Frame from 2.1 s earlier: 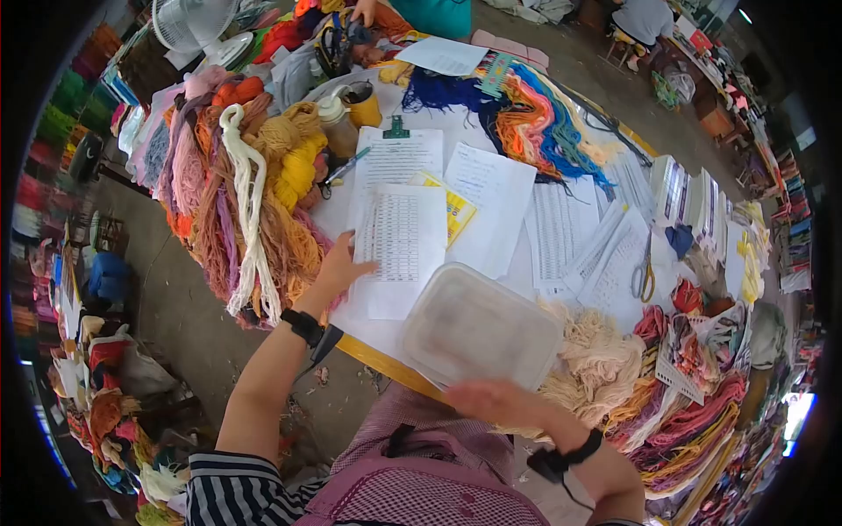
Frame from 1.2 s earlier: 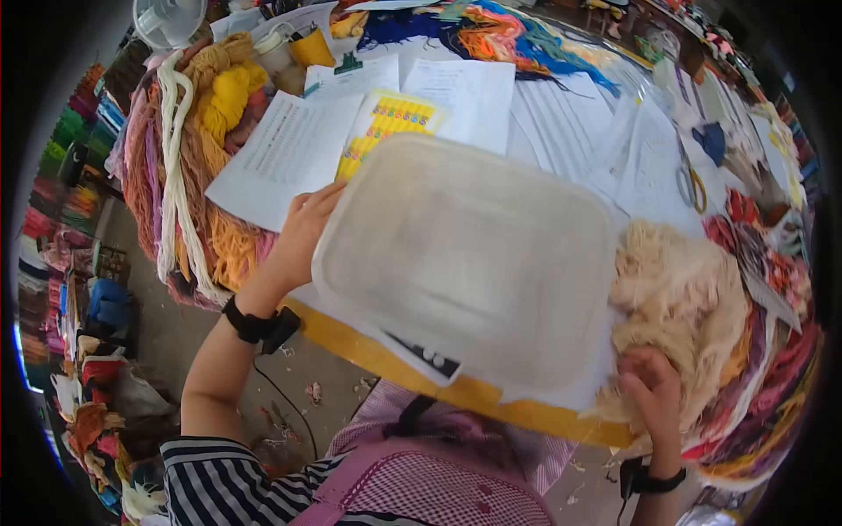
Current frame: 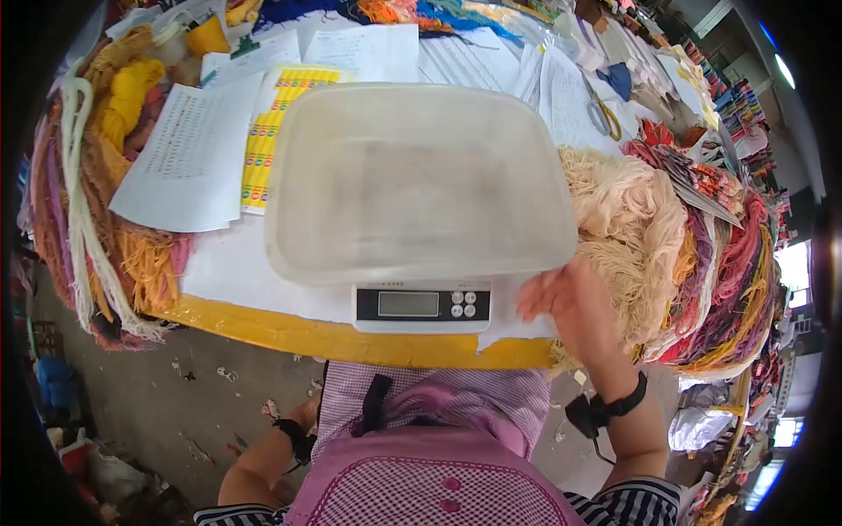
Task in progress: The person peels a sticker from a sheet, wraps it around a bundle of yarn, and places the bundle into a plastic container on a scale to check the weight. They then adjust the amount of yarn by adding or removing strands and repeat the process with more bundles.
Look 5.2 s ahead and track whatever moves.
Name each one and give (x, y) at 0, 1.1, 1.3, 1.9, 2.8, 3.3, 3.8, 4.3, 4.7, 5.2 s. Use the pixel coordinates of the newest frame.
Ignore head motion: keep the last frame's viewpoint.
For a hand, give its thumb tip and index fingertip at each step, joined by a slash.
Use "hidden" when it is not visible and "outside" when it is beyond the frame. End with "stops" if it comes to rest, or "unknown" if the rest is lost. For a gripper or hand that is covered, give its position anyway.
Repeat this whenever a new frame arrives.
yellow sticker sheet: (276, 125) (276, 125) (276, 125) (276, 125) (284, 128) (264, 135) (204, 172) (447, 323) (530, 367) (495, 399)
left hand: (329, 409)/(329, 410) (237, 388)/(252, 394) (125, 223)/(119, 207) (230, 233)/(245, 195) (231, 256)/(223, 213) (211, 246)/(188, 212) (269, 360)/(169, 235) (408, 361)/(416, 321) (511, 391)/(520, 363) (495, 402)/(505, 382)
right hand: (560, 266)/(539, 276) (459, 318)/(456, 279) (453, 312)/(449, 272) (339, 353)/(306, 323) (291, 231)/(291, 214) (286, 221)/(285, 209) (255, 317)/(288, 309) (576, 330)/(583, 326) (607, 373)/(642, 346) (540, 408)/(538, 382)

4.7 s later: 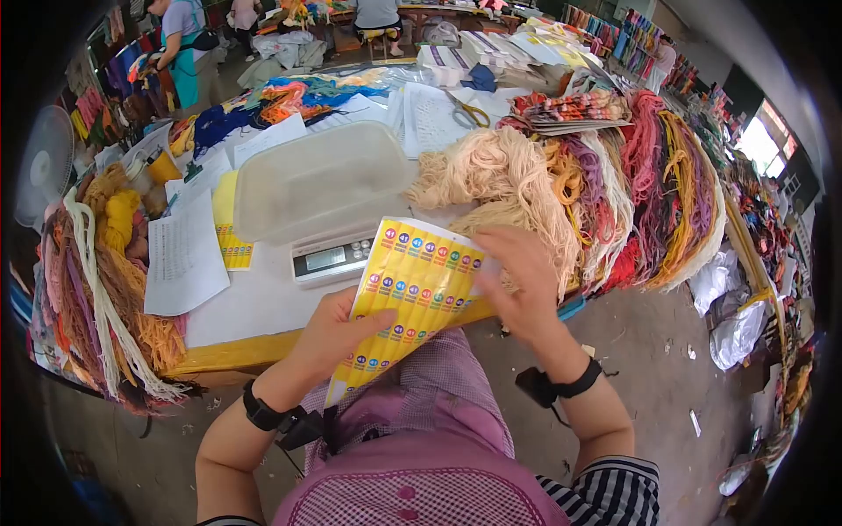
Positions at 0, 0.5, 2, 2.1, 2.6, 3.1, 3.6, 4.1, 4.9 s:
yellow sticker sheet: (405, 296) (402, 336) (390, 360) (392, 362) (374, 360) (382, 357) (370, 364) (334, 274) (484, 162)
single yellow sticker: hidden hidden hidden hidden hidden hidden (439, 280) (440, 293) (441, 311)
left hand: (393, 315)/(402, 298) (395, 335)/(405, 322) (383, 350)/(390, 338) (387, 354)/(393, 340) (359, 348)/(364, 335) (390, 353)/(395, 339) (361, 352)/(365, 339) (288, 265)/(287, 238) (421, 331)/(432, 315)
right hand: (472, 276)/(482, 238) (440, 331)/(433, 314) (443, 348)/(441, 313) (443, 344)/(441, 316) (508, 305)/(504, 297) (423, 345)/(423, 323) (451, 287)/(448, 282) (434, 329)/(435, 305) (530, 158)/(528, 160)

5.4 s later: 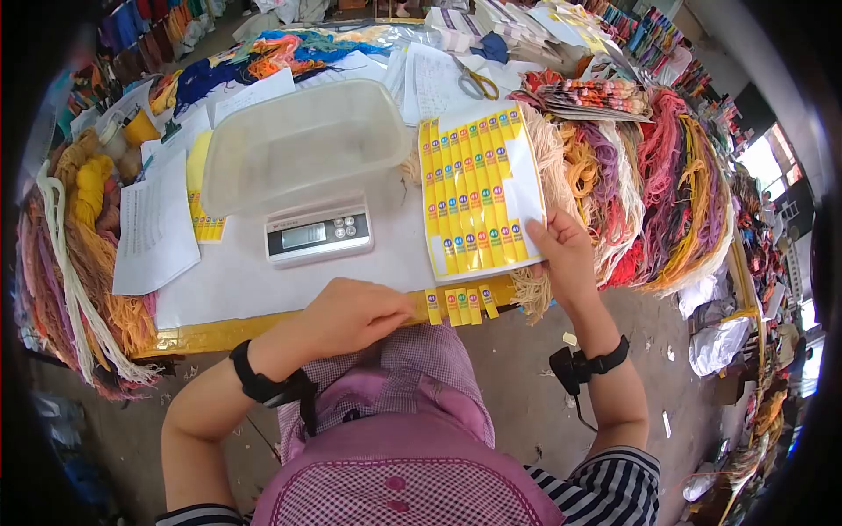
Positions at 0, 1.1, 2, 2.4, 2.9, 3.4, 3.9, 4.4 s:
yellow sticker sheet: (480, 195) (407, 273) (401, 259) (496, 204) (587, 35) (522, 70) stops
large pale peach yarn skein: (553, 178) (553, 178) (553, 178) (553, 178) (553, 178) (488, 144) (690, 139) (572, 377)
left hand: (398, 319)/(406, 310) (360, 234)/(367, 236) (430, 335)/(441, 301) (361, 296)/(356, 251) (192, 268)/(196, 258) (219, 263)/(223, 254) (243, 335)/(244, 326) (334, 303)/(329, 252)
right hand: (531, 222)/(528, 224) (456, 333)/(442, 322) (453, 335)/(435, 310) (573, 204)/(557, 186) (593, 50)/(591, 50) (508, 119)/(528, 118) (767, 135)/(774, 122) (684, 355)/(680, 301)

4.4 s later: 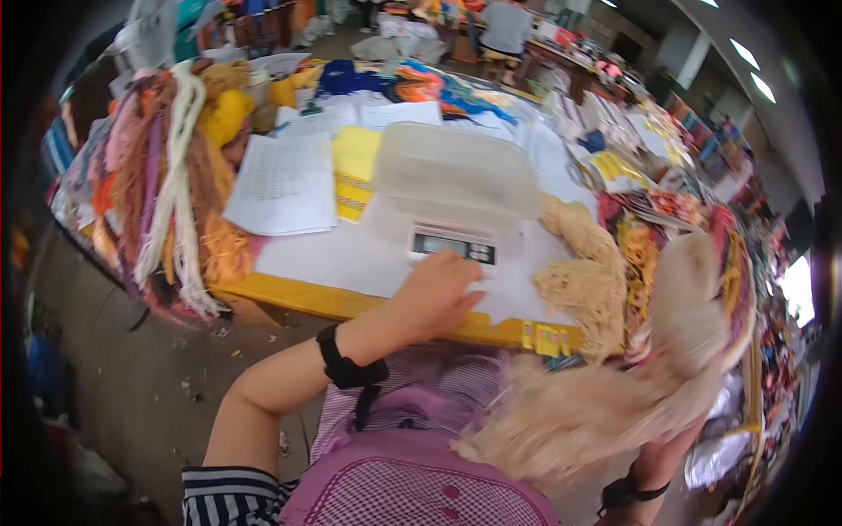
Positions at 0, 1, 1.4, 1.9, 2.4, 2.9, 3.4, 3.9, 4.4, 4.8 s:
large pale peach yarn skein: (631, 388) (369, 289) (312, 296) (322, 302) (291, 290) (279, 297) (258, 287) (325, 282) (349, 284) (262, 322)
left hand: (469, 303)/(481, 263) (352, 327)/(354, 270) (240, 300)/(238, 273) (288, 245)/(321, 231) (238, 267)/(251, 224) (192, 237)/(218, 222) (158, 217)/(180, 200) (337, 236)/(367, 226) (369, 254)/(387, 250) (152, 265)/(154, 286)
right hand: (707, 370)/(705, 341) (416, 286)/(409, 238) (411, 286)/(408, 265) (368, 332)/(365, 328) (385, 301)/(380, 291) (383, 343)/(390, 331) (399, 333)/(399, 323) (374, 265)/(370, 253) (398, 260)/(385, 259) (495, 206)/(494, 221)

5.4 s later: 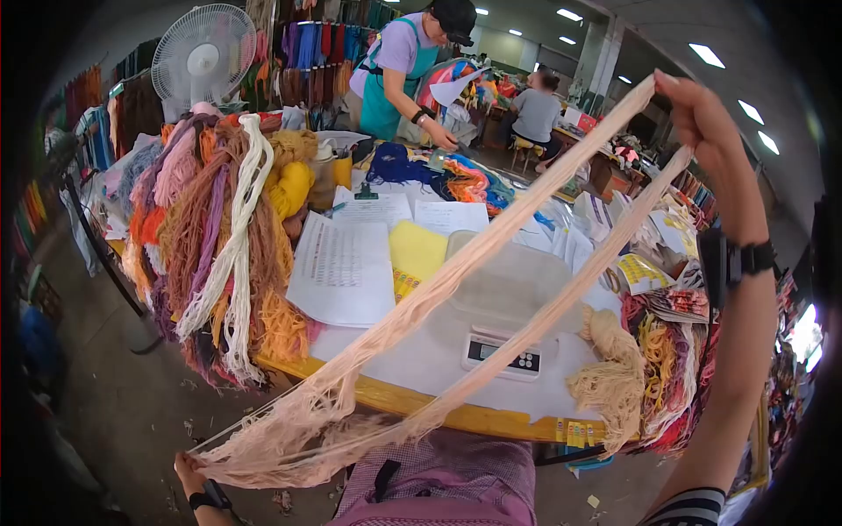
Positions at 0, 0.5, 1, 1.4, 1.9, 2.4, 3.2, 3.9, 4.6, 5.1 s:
large pale peach yarn skein: (283, 444) (244, 489) (235, 467) (232, 448) (239, 408) (291, 386) (407, 402) (419, 395) (422, 370) (437, 373)
thin pale peach yarn bundle: (539, 243) (633, 233) (645, 169) (597, 175) (520, 260) (512, 299) (512, 299) (512, 299) (515, 302) (518, 306)
left hand: (176, 447)/(180, 456) (179, 481)/(183, 484) (184, 437)/(190, 442) (184, 414)/(190, 422) (188, 379)/(190, 391) (255, 349)/(289, 323) (436, 372)/(454, 363) (465, 395)/(473, 376) (479, 345)/(480, 342) (501, 362)/(497, 357)
right hand: (658, 75)/(657, 89) (667, 28)/(665, 37) outside outside (577, 159)/(574, 161) (519, 370)/(528, 336) (444, 410)/(426, 417) (462, 401)/(457, 401) (508, 351)/(510, 341) (514, 360)/(508, 364)

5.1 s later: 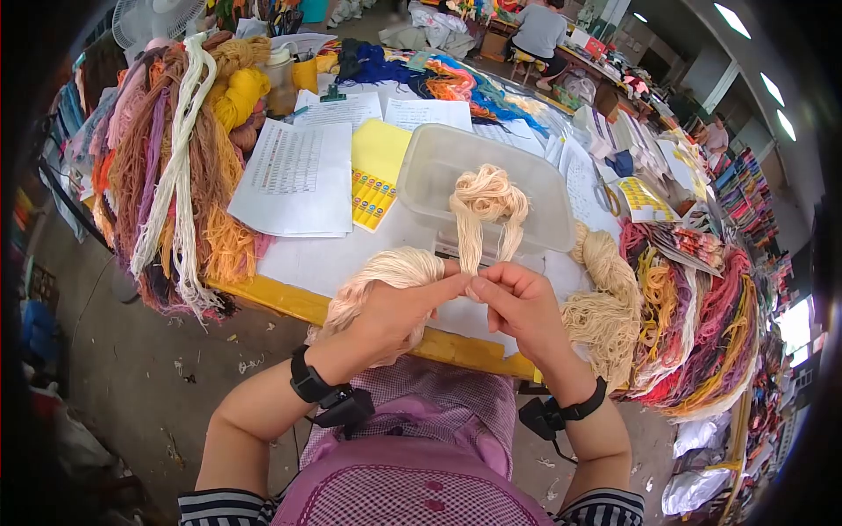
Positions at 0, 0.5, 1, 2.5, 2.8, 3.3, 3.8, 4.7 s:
large pale peach yarn skein: (382, 292) (368, 289) (334, 291) (191, 362) (195, 386) (209, 418) (194, 391) (199, 325)
thin pale peach yarn bundle: (488, 210) (485, 213) (466, 205) (427, 133) (425, 124) (574, 134) (611, 92) (480, 194)
left hand: (462, 281)/(461, 274) (444, 281)/(454, 272) (403, 259)/(419, 247) (135, 344)/(142, 352) (141, 369)/(146, 373) (135, 424)/(141, 422) (139, 373)/(144, 376) (128, 280)/(163, 253)
right hand: (479, 281)/(473, 285) (464, 279)/(461, 286) (421, 259)/(415, 258) (609, 51)/(612, 63) (635, 24)/(634, 31) outside unknown

